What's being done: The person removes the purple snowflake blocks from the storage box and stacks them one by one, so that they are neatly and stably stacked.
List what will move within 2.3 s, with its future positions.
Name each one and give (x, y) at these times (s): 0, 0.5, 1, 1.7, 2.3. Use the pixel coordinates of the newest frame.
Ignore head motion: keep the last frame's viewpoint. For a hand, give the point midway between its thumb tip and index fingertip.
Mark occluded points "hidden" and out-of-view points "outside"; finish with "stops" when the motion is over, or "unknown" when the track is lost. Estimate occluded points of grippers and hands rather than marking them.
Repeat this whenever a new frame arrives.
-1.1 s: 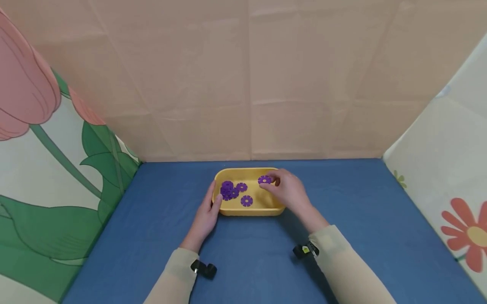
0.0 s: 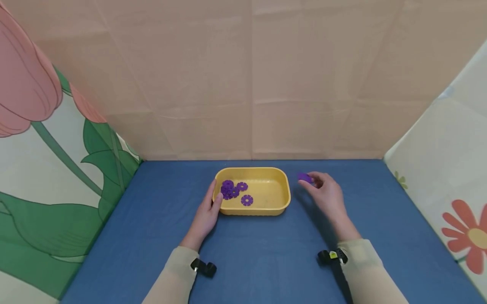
purple snowflake block: (305, 178) (315, 180) (315, 186) stops
right hand: (313, 179) (323, 181) (325, 187) stops

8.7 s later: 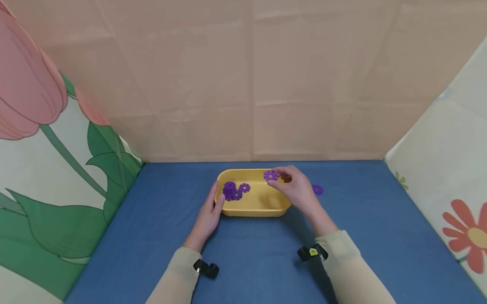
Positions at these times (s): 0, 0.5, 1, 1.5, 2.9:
purple snowflake block: (271, 176) (292, 172) (312, 176) (319, 182) (317, 188)
right hand: (279, 177) (301, 172) (320, 176) (328, 182) (326, 189)

